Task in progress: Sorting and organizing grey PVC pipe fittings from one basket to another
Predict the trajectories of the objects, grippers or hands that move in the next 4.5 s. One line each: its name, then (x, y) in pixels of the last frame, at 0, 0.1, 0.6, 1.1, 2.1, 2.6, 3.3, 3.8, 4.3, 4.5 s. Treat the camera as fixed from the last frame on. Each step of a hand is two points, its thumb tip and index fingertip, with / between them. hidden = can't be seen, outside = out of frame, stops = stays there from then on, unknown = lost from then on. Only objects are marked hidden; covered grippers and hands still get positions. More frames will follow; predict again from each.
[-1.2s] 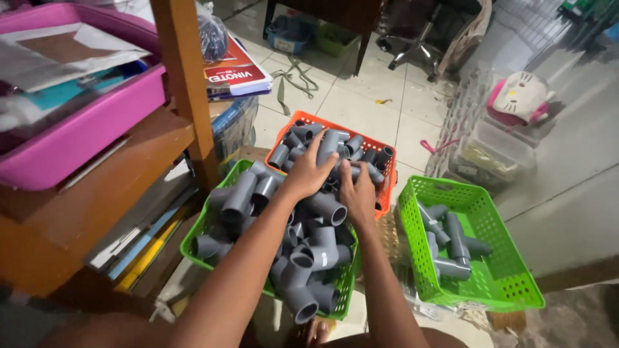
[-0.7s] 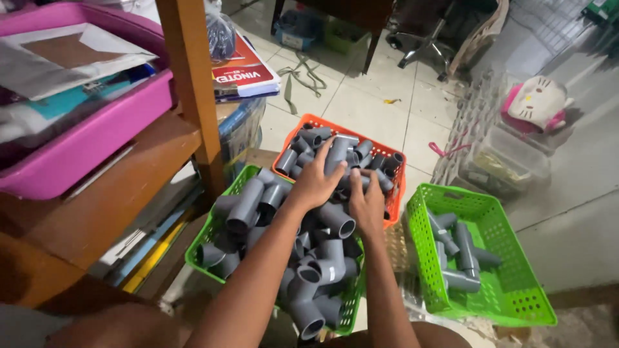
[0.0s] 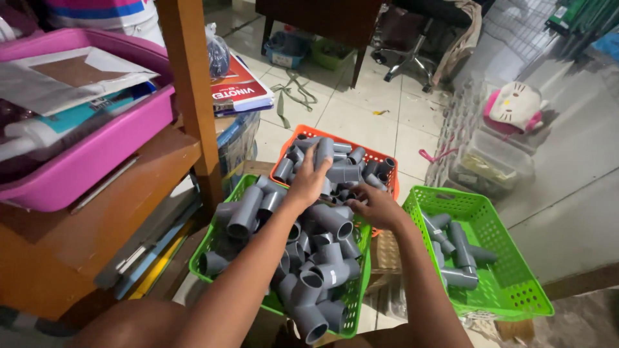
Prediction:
grey PVC tee fitting: (331, 170) (330, 168) (328, 163) (332, 167) (322, 159) (350, 162) (451, 224) (440, 233) stops
short grey PVC pipe piece: hidden hidden hidden hidden (356, 177) (368, 185) hidden hidden (464, 258) (464, 258)
grey PVC tee fitting: (331, 220) (331, 220) (331, 220) (331, 220) (331, 220) (331, 220) (331, 220) (331, 220) (331, 220) (342, 202)
left hand: (330, 155)/(318, 142) (327, 153)/(316, 142) (324, 151)/(307, 130) (327, 156)/(297, 156) (311, 146)/(282, 147) (334, 154)/(315, 139) (326, 172)/(330, 165) (327, 176)/(332, 169) (309, 175)/(316, 166) (317, 168)/(318, 168)
right hand: (348, 201)/(349, 190) (345, 200)/(348, 189) (338, 198)/(345, 187) (339, 194)/(348, 187) (364, 182)/(365, 172) (355, 187)/(366, 160) (459, 234)/(468, 241) (442, 212)/(454, 205) (330, 230)/(331, 203) (354, 209)/(353, 189)

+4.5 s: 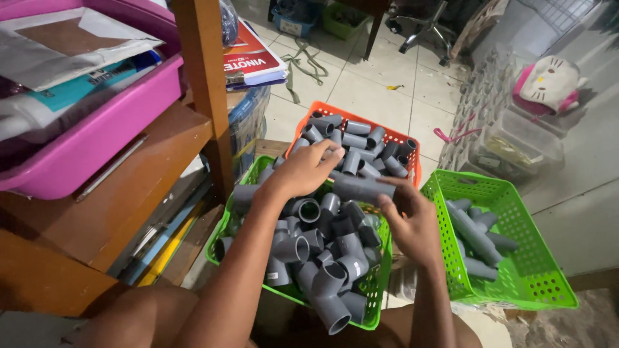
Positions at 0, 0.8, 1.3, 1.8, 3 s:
grey PVC tee fitting: (362, 189) (363, 166) (365, 165) (364, 160) (348, 166)
short grey PVC pipe piece: hidden hidden (405, 156) (417, 149) hidden
left hand: (342, 154)/(341, 153) (353, 168)/(340, 144) (360, 164)/(354, 137) (362, 154)/(361, 129) (353, 146)/(341, 129)
right hand: (380, 199)/(378, 177) (389, 178)/(392, 159) (399, 163)/(411, 151) (428, 161)/(434, 144) (374, 181)/(374, 170)

